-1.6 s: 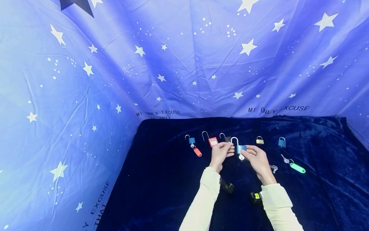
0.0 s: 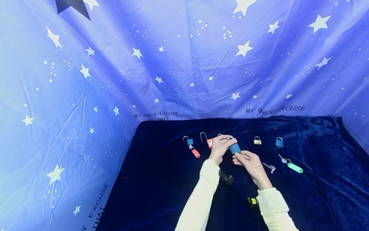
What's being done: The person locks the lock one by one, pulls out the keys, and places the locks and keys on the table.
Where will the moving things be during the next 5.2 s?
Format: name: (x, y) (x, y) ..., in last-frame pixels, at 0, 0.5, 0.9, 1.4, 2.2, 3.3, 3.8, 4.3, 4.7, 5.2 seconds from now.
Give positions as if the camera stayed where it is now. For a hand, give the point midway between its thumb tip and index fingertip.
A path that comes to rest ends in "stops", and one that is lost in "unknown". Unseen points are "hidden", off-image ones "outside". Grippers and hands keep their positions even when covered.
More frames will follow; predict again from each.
large blue padlock: (235, 148) (235, 148) (235, 148) (236, 148) (235, 148) (238, 147) (239, 146) (237, 143) (239, 143) (234, 139)
left hand: (240, 139) (241, 140) (242, 140) (242, 138) (241, 138) (243, 139) (244, 146) (241, 143) (244, 143) (239, 138)
right hand: (241, 154) (241, 154) (240, 154) (240, 154) (240, 154) (243, 152) (243, 152) (244, 154) (247, 155) (249, 158)

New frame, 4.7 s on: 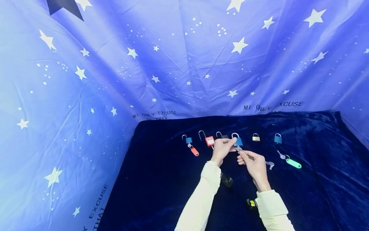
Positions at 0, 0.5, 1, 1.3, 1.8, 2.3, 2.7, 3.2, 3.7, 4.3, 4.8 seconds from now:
large blue padlock: (238, 141) (232, 136) (233, 133) (236, 131) (239, 133) (238, 136) stops
silver keys of the large blue padlock: (239, 150) (239, 157) (240, 155) (241, 157) (241, 159) (241, 160) (241, 160) (238, 159) hidden hidden hidden
left hand: (242, 140) (237, 136) (238, 132) (240, 131) (243, 133) (242, 134) (238, 134) (226, 131) (219, 134) (225, 136) (226, 137)
right hand: (245, 152) (248, 155) (249, 155) (251, 157) (251, 163) (250, 164) (251, 164) (247, 153) (239, 149) (234, 142) (231, 141)

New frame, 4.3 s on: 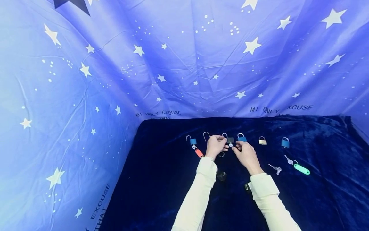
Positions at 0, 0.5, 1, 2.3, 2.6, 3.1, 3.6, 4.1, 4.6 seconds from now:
black padlock: (230, 140) (229, 139) (230, 141) (231, 142) (232, 145) (233, 151) (234, 153) (233, 155) (231, 155)
silver keys of the black padlock: (231, 145) (230, 146) (232, 147) (232, 148) (232, 151) (233, 156) (235, 159) (234, 161) (232, 161)
left hand: (231, 138) (233, 139) (234, 141) (235, 144) (235, 146) (234, 149) (231, 147) (234, 148) (235, 147)
right hand: (240, 145) (238, 144) (240, 144) (240, 143) (241, 145) (242, 152) (242, 154) (242, 155) (240, 156)

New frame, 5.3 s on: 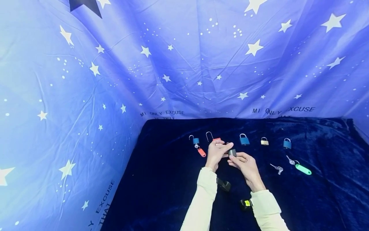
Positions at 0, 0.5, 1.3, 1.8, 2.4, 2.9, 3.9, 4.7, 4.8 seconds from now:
black padlock: (232, 152) (231, 152) (231, 152) (232, 150) (235, 150) (237, 149) (237, 148) (232, 136) (233, 137)
left hand: (235, 144) (239, 145) (238, 144) (239, 142) (241, 143) (242, 143) (241, 146) (237, 135) (237, 135)
right hand: (236, 157) (235, 157) (236, 156) (237, 153) (239, 153) (241, 152) (241, 154) (238, 164) (238, 166)

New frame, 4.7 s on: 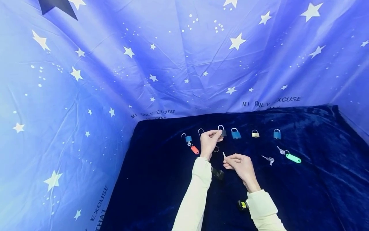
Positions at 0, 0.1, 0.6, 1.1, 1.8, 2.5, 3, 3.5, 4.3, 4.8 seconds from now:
left hand: (227, 131) (228, 131) (229, 130) (229, 132) (225, 134) (207, 133) (209, 140) (212, 141) stops
right hand: (230, 159) (230, 161) (230, 164) (231, 163) (232, 162) (226, 148) (220, 147) (219, 145) stops

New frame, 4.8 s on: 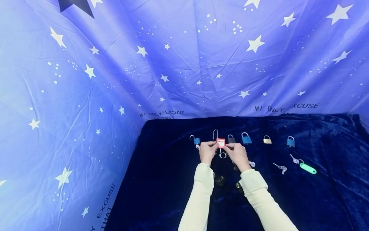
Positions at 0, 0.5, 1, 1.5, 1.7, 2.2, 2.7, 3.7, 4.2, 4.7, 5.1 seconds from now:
red padlock: (221, 142) (220, 143) (222, 146) (219, 149) (219, 149) (218, 150) (217, 151) (220, 148) (221, 148) stops
red padlock's key with ring: (223, 154) (221, 153) (224, 156) (222, 159) (222, 160) (221, 161) (220, 162) (223, 159) (224, 159) (225, 159) hidden
left hand: (223, 143) (223, 144) (221, 143) (219, 140) (219, 140) (219, 140) (218, 135) (224, 139) (225, 139) (227, 139) (228, 138)

